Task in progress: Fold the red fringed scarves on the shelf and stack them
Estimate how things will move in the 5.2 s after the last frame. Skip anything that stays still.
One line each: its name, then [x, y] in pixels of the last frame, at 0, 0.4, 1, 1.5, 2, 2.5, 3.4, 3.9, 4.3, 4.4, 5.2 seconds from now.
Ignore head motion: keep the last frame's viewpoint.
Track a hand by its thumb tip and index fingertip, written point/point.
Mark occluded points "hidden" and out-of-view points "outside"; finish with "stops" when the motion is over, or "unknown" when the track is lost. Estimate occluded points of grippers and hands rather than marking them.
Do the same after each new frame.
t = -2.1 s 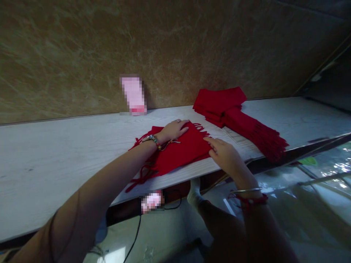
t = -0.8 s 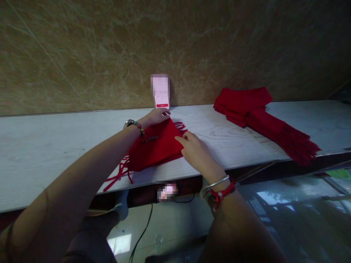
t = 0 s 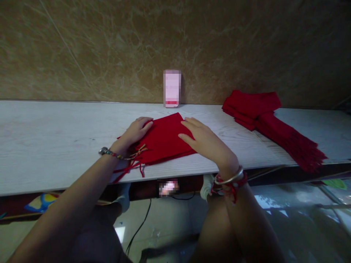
left hand: [152, 122]/[154, 120] [144, 126]/[143, 126] [142, 124]/[140, 119] [143, 122]/[142, 122] [136, 124]/[140, 122] [154, 144]/[153, 132] [157, 145]/[163, 144] [154, 146]/[157, 149] [150, 134]/[151, 136] [155, 134]/[157, 129] [158, 155]/[155, 127]
right hand: [179, 137]/[179, 124] [161, 133]/[162, 122] [162, 132]/[165, 123] [161, 134]/[163, 122] [158, 137]/[157, 125] [165, 136]/[166, 127] [171, 136]/[169, 127] [171, 136]/[169, 127] [170, 135]/[168, 125] [167, 135]/[164, 126] [166, 136]/[168, 126]

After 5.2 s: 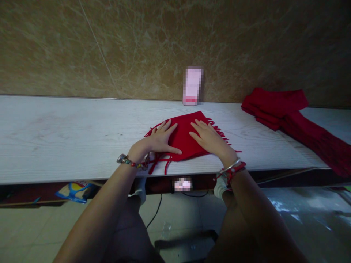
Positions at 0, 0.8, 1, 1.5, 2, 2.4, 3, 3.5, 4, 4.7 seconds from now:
red fringed scarf: [183, 137] [184, 137] [184, 138] [188, 137] [185, 136] [189, 136] [186, 131] [185, 131] [177, 128] [165, 134]
left hand: [182, 152]/[176, 124] [183, 136]/[175, 122] [183, 136]/[175, 122] unknown
right hand: [189, 133]/[189, 123] [191, 132]/[188, 123] [187, 129]/[184, 119] [206, 124]/[201, 119] [191, 139]/[190, 128] [219, 134]/[214, 126] [223, 142]/[215, 134] [221, 145]/[211, 133] [220, 141]/[213, 133] [239, 142]/[233, 135]

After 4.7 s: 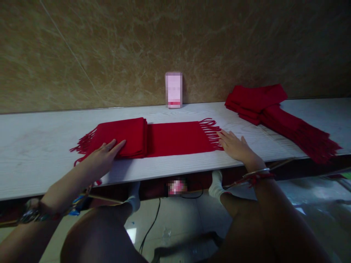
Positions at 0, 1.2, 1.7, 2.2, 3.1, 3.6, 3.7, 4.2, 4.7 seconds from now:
red fringed scarf: [148, 139] [152, 141] [153, 141] [152, 141] [153, 140] [147, 144] [146, 144] [134, 145] [140, 144]
left hand: [108, 154]/[120, 142] [150, 138]/[151, 131] [150, 138]/[151, 132] [143, 140]/[148, 132] [118, 127]/[124, 114] unknown
right hand: [221, 140]/[217, 134] [189, 126]/[188, 120] [211, 120]/[210, 119] [175, 144]/[174, 134] [202, 143]/[198, 134] [216, 141]/[212, 133] [214, 141]/[211, 132] [197, 143]/[193, 134] [177, 144]/[174, 132]

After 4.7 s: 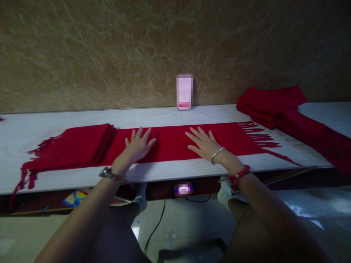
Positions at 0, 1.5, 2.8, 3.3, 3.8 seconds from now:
left hand: [151, 139]/[148, 130] [155, 134]/[149, 129] [127, 133]/[118, 126] [85, 135]/[91, 126] unknown
right hand: [188, 147]/[184, 134] [222, 130]/[221, 124] [195, 136]/[191, 128] [186, 142]/[182, 134] [186, 142]/[182, 135]

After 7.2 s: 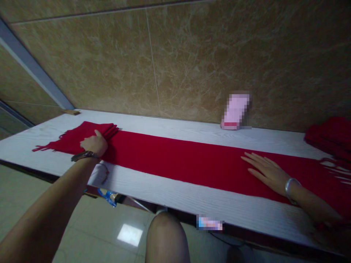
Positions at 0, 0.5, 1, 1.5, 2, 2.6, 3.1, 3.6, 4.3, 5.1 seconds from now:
red fringed scarf: [165, 158] [161, 158] [162, 158] [162, 158] [156, 156] [171, 157] [168, 157] [166, 156] [186, 159] [189, 169]
left hand: [102, 136]/[97, 129] [97, 131]/[93, 131] [93, 134]/[90, 131] [117, 139]/[118, 134] unknown
right hand: [245, 169]/[238, 159] [249, 169]/[240, 159] [250, 170]/[243, 159] [248, 168]/[242, 158] [157, 156]/[159, 143] [272, 160]/[265, 152] [219, 176]/[215, 160] unknown

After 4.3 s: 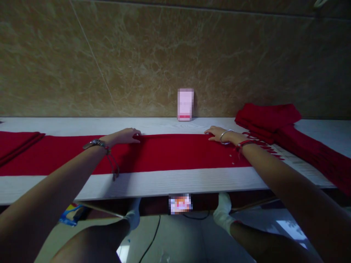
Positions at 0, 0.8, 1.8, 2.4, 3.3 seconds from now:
red fringed scarf: [148, 153] [145, 160] [142, 163] [150, 164] [141, 165]
left hand: [139, 141]/[140, 138] [113, 152]/[116, 154] [118, 165]/[125, 163] [142, 168]/[150, 166] [184, 170]/[190, 160]
right hand: [208, 139]/[203, 135] [236, 152]/[232, 155] [243, 162]/[235, 161] [215, 165]/[202, 164] [213, 170]/[205, 159]

